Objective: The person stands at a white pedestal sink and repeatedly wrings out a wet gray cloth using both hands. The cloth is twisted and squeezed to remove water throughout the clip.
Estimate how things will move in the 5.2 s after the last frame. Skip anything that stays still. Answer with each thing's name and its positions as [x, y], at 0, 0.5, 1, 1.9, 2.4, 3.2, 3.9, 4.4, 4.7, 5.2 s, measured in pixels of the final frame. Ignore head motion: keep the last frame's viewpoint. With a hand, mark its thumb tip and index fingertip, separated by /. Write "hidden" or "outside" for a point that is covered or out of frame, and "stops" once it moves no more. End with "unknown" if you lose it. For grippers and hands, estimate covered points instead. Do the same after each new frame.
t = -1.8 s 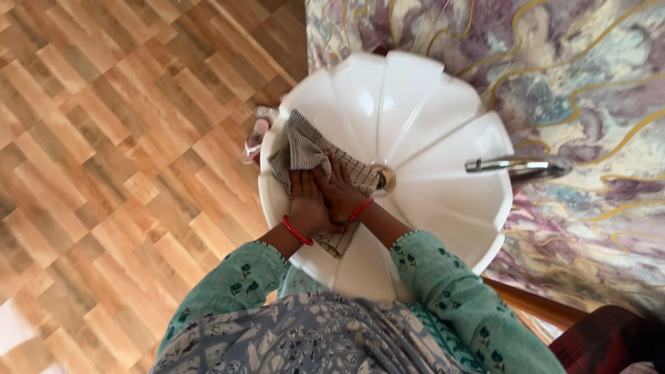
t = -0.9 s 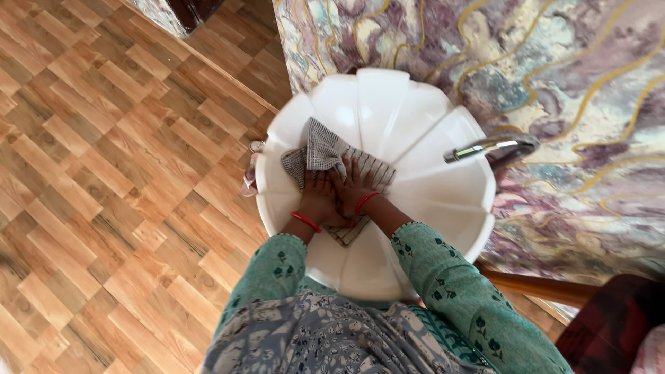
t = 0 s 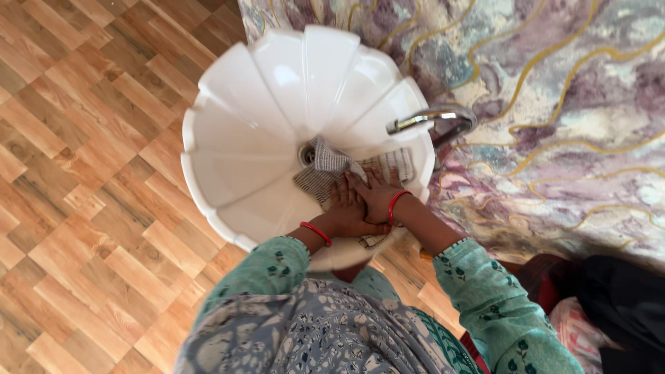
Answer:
gray checked cloth: [353, 181] [347, 143] [341, 166] [276, 149] [285, 131] [276, 172] [288, 121] [287, 128] [295, 176] [350, 209]
left hand: [387, 233]/[365, 183] [368, 197]/[360, 145] [350, 228]/[339, 180] [302, 208]/[277, 154] [312, 182]/[285, 134] [282, 208]/[253, 166] [290, 166]/[283, 107] [294, 176]/[282, 123] [306, 228]/[289, 175] [367, 259]/[353, 211]
right hand: [365, 220]/[350, 172] [353, 175]/[346, 135] [334, 208]/[330, 169] [288, 190]/[267, 147] [291, 161]/[277, 127] [299, 194]/[304, 177] [287, 159]/[288, 114] [286, 166]/[286, 129] [297, 218]/[294, 185] [358, 252]/[359, 212]

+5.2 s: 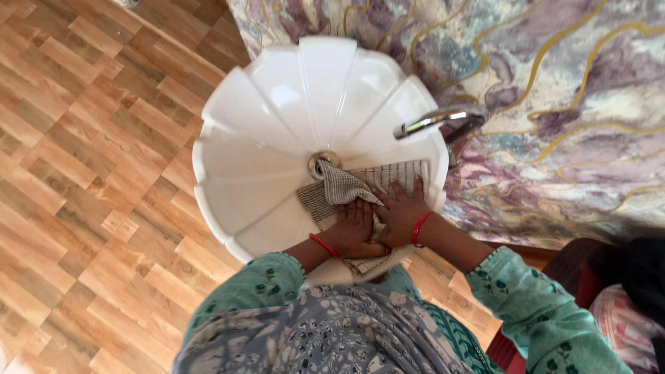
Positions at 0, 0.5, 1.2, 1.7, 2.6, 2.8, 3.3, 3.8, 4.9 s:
gray checked cloth: [364, 201] [360, 153] [329, 197] [279, 186] [284, 135] [299, 164] [360, 207] [364, 165] [295, 199]
left hand: [387, 249]/[367, 202] [383, 205]/[369, 155] [352, 262]/[330, 199] [303, 254]/[278, 183] [309, 201]/[295, 141] [330, 232]/[309, 170] [395, 273]/[375, 208] [395, 226]/[375, 168] [326, 275]/[298, 205]
right hand: [377, 243]/[373, 203] [375, 191]/[375, 155] [336, 245]/[334, 204] [296, 237]/[290, 211] [298, 183]/[296, 140] [317, 216]/[311, 171] [375, 261]/[378, 214] [375, 210]/[377, 166] [308, 252]/[296, 221]

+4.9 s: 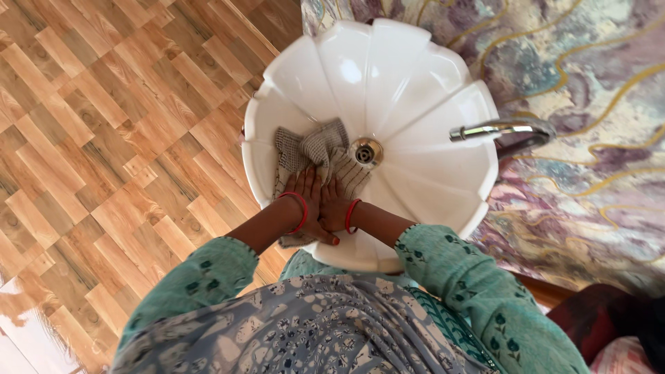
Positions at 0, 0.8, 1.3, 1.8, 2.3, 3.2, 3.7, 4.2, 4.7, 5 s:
gray checked cloth: [317, 169] [326, 110] [342, 170] [385, 192] [383, 137] [328, 176] [330, 113] [335, 117] [362, 195] [396, 195]
left hand: [332, 246]/[320, 175] [350, 177]/[336, 114] [361, 247]/[353, 182] [407, 270]/[398, 201] [405, 207]/[401, 146] [344, 256]/[329, 195] [342, 190]/[332, 131] [348, 196]/[340, 136] [382, 278]/[375, 212] [398, 281]/[404, 210]
right hand: [315, 225]/[310, 193] [339, 155]/[335, 121] [347, 221]/[349, 184] [390, 251]/[393, 208] [390, 178]/[397, 145] [327, 233]/[329, 194] [329, 174]/[334, 139] [332, 175]/[340, 139] [366, 252]/[371, 230] [386, 258]/[402, 212]

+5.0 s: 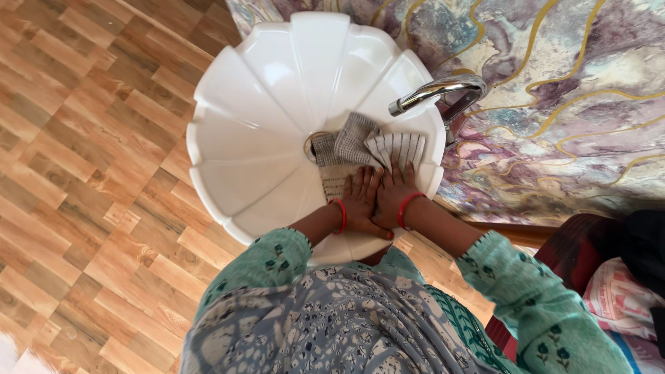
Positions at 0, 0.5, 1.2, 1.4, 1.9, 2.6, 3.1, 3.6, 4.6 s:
gray checked cloth: [366, 158] [362, 117] [346, 144] [318, 161] [301, 152] [321, 115] [332, 65] [333, 112] [364, 54]
left hand: [390, 237]/[378, 170] [377, 193]/[376, 132] [359, 219]/[347, 162] [339, 236]/[320, 180] [301, 212]/[296, 169] [317, 161]/[307, 110] [330, 99]/[319, 53] [326, 139]/[319, 103] [357, 70]/[361, 16]
right hand: [372, 219]/[376, 173] [364, 170]/[374, 136] [347, 201]/[348, 163] [326, 219]/[320, 185] [322, 178]/[330, 153] [310, 134]/[320, 107] [325, 77]/[340, 53] [323, 122]/[334, 93] [363, 35]/[386, 25]

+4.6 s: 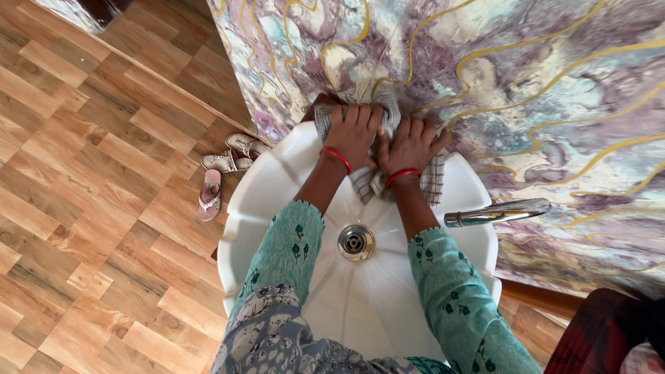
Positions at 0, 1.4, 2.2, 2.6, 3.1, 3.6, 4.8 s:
gray checked cloth: [380, 148] [323, 170] [325, 153] [336, 189] [367, 259] [424, 286] [358, 326]
left hand: [372, 162]/[375, 105] [312, 181]/[298, 153] [317, 167]/[310, 137] [329, 218]/[314, 175] [391, 318]/[345, 269] [467, 345]/[425, 291] outside/[334, 351]
right hand: [381, 131]/[406, 116] [311, 182]/[324, 159] [318, 170]/[333, 137] [325, 206]/[337, 184] [356, 288]/[354, 257] [426, 306]/[420, 280] [336, 351]/[334, 303]

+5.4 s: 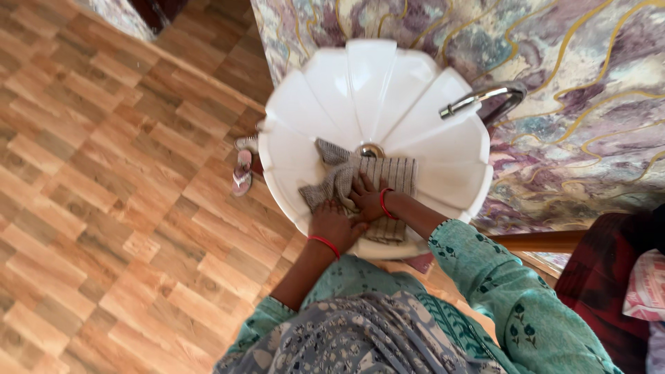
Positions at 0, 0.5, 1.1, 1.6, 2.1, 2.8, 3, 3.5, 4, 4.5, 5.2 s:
gray checked cloth: [361, 189] [386, 220] [432, 185] [435, 193] [391, 219] [377, 226] [383, 231] [375, 213] [371, 230] [354, 239] [354, 241]
left hand: [366, 226]/[351, 213] [410, 265]/[378, 266] [449, 240]/[415, 219] [415, 248]/[407, 236] [318, 261]/[316, 233] [419, 257]/[393, 220] [417, 265]/[385, 208] [418, 245]/[382, 194] [385, 275]/[378, 244] [342, 273]/[353, 254] [374, 290]/[369, 248]
right hand: [350, 226]/[343, 190] [389, 251]/[380, 236] [437, 216]/[443, 208] [440, 228]/[441, 204] [420, 243]/[410, 230] [409, 230]/[415, 226] [403, 226]/[403, 215] [392, 213]/[387, 192] [387, 244]/[389, 230] [355, 260]/[364, 251] [389, 265]/[390, 258]

